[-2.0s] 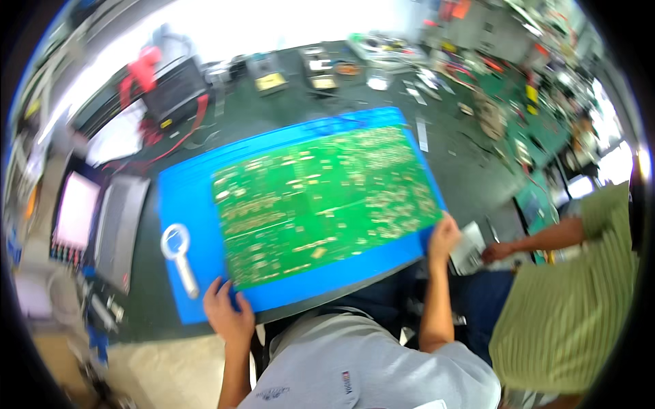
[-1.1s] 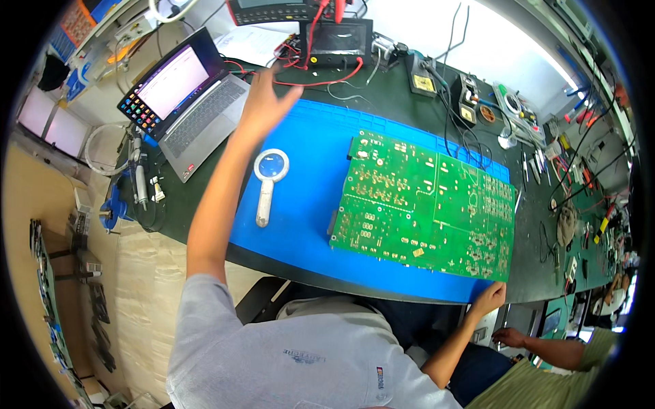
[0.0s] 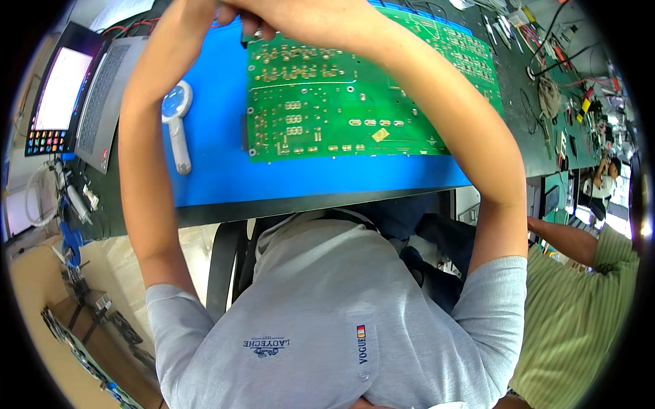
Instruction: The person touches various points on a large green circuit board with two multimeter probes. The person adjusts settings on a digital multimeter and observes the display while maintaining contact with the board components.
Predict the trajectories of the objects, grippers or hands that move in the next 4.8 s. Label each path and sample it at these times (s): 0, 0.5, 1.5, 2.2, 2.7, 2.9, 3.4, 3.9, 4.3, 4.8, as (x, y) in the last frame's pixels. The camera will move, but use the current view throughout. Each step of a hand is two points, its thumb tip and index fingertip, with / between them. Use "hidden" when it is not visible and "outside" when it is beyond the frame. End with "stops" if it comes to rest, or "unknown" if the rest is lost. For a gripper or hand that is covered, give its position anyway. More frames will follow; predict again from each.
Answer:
red multimeter probe with yellow band: (158, 0) (152, 16) (145, 28) (153, 15) outside outside (449, 51) (454, 59) (433, 23) (406, 34)
black multimeter probe: hidden hidden hidden (150, 26) outside (370, 11) (439, 65) (442, 67) (397, 35) (167, 78)
left hand: outside outside (123, 2)/outside unknown
right hand: outside/(230, 7) outside unknown

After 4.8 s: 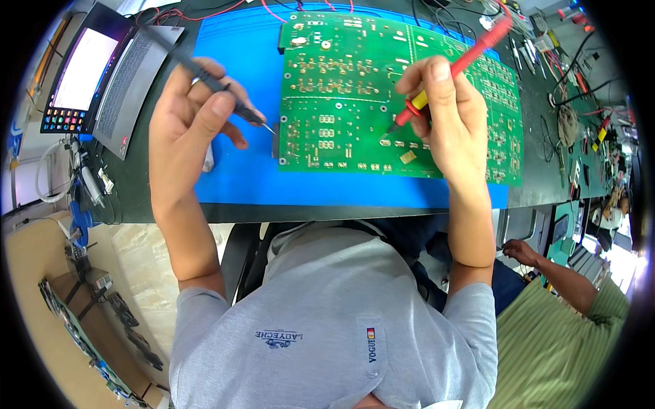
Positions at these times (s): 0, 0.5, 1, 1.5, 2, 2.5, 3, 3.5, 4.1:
red multimeter probe with yellow band: (452, 72) (411, 95) (412, 105) (413, 106) (410, 107) (407, 102) (406, 94) (397, 98) (407, 118)
black multimeter probe: (203, 77) (205, 99) (206, 110) (205, 110) (200, 102) (199, 106) (209, 99) (245, 84) (223, 98)
left hand: (227, 90)/(227, 65) (264, 109)/(244, 92) (265, 115)/(242, 101) (263, 111)/(243, 99) (274, 113)/(251, 99) (275, 115)/(253, 100) (280, 118)/(259, 101) (291, 116)/(273, 97) (282, 119)/(273, 105)
right hand: (429, 57)/(404, 87) (354, 103)/(359, 101) (354, 111)/(356, 109) (356, 110)/(358, 108) (351, 111)/(354, 109) (343, 111)/(351, 111) (341, 107)/(350, 109) (330, 108)/(344, 105) (340, 118)/(350, 114)

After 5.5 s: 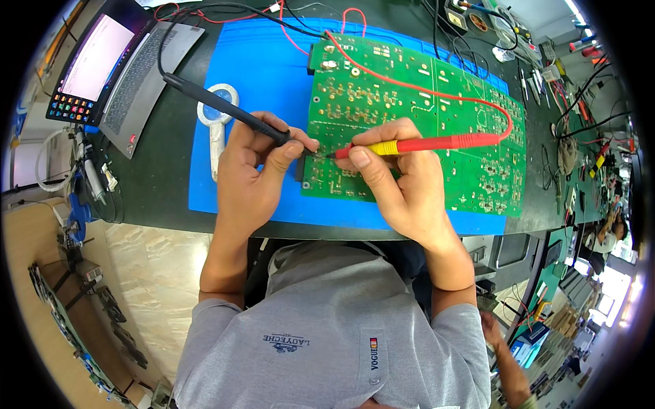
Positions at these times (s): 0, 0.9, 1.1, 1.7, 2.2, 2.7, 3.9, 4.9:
red multimeter probe with yellow band: (418, 145) (440, 152) (441, 149) (440, 135) (437, 139) (456, 142) (470, 150) (472, 154)
black multimeter probe: (233, 111) (379, 130) (421, 150) (416, 141) (414, 142) (423, 131) (349, 78) (448, 150)
left hand: (298, 143)/(284, 131) (345, 186)/(342, 156) (349, 185)/(345, 144) outside outside (389, 187)/(401, 130) (366, 101)/(376, 107) (411, 187)/(404, 174)
right hand: (357, 157)/(363, 146) (405, 156)/(393, 164) (411, 149)/(395, 155) (405, 143)/(390, 152) (401, 147)/(388, 154) (404, 150)/(393, 136) (426, 154)/(424, 154) (458, 153)/(428, 142)

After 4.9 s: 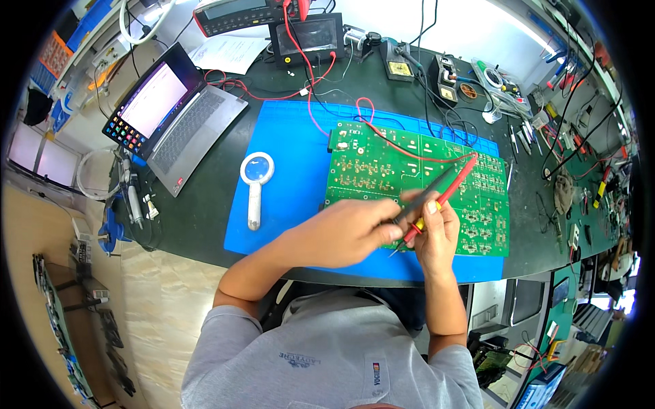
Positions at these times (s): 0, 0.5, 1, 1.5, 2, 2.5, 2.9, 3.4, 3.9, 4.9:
red multimeter probe with yellow band: (440, 201) (577, 118) hidden (467, 169) (455, 177) (463, 178) (459, 181) (445, 192) (461, 208) (457, 203)
black multimeter probe: (422, 200) (552, 111) (627, 164) (451, 187) (440, 196) (442, 195) (437, 188) (415, 206) (376, 172) (375, 170)
left hand: (394, 228)/(391, 221) (405, 173)/(410, 144) (298, 33)/(295, 35) (294, 2)/(281, 14) (295, 9)/(278, 17) (316, 33)/(291, 38) (423, 245)/(411, 231) (399, 241)/(398, 239) (389, 200)/(393, 190) (389, 191)/(391, 187)
right hand: (428, 201)/(408, 197) (593, 75)/(573, 76) unknown

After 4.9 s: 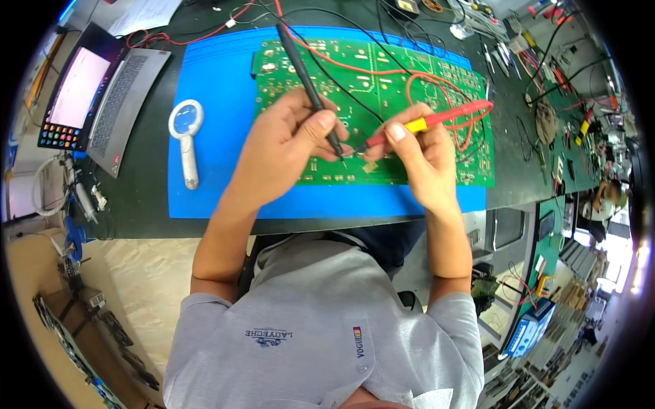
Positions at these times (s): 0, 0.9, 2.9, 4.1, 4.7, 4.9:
red multimeter probe with yellow band: (429, 122) (419, 126) (427, 126) (430, 124) (424, 135) (430, 133)
left hand: (330, 113)/(335, 108) (328, 112)/(333, 113) (314, 107)/(327, 99) (322, 115)/(331, 108) stops
right hand: (391, 129)/(391, 130) (375, 141)/(380, 140) (386, 139)/(387, 138) (393, 139)/(394, 139) stops

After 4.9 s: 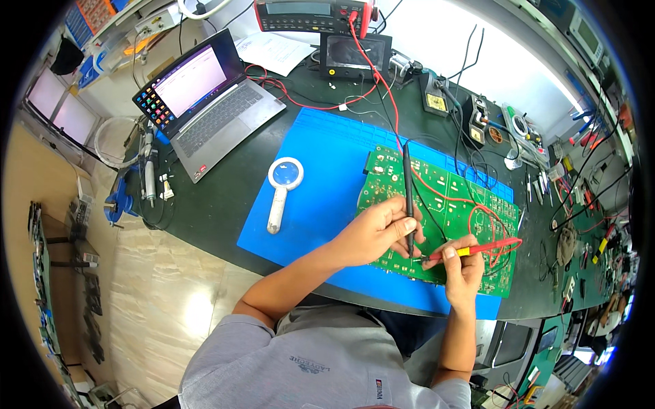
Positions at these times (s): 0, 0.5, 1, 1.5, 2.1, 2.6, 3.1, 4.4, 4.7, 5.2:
red multimeter probe with yellow band: (474, 249) (470, 249) (469, 249) (469, 249) (469, 249) (470, 249) (469, 251) (458, 234) (450, 192) (465, 193)
black multimeter probe: (408, 199) (411, 202) (411, 201) (410, 202) (409, 202) (413, 204) (413, 204) (395, 174) (390, 126) (395, 137)
left hand: (413, 223)/(420, 220) (414, 225)/(421, 222) (414, 226)/(421, 223) (414, 226)/(421, 223) (415, 226)/(422, 223) (414, 231)/(423, 226) (416, 232)/(423, 229) (390, 209)/(400, 203) (379, 165)/(386, 163) (380, 170)/(384, 171)
right hand: (448, 249)/(449, 250) (442, 252)/(444, 251) (441, 252)/(444, 251) (441, 252)/(443, 251) (441, 252)/(444, 252) (441, 252)/(444, 250) (439, 253)/(443, 252) (421, 239)/(429, 233) (422, 195)/(427, 193) (449, 187)/(441, 197)

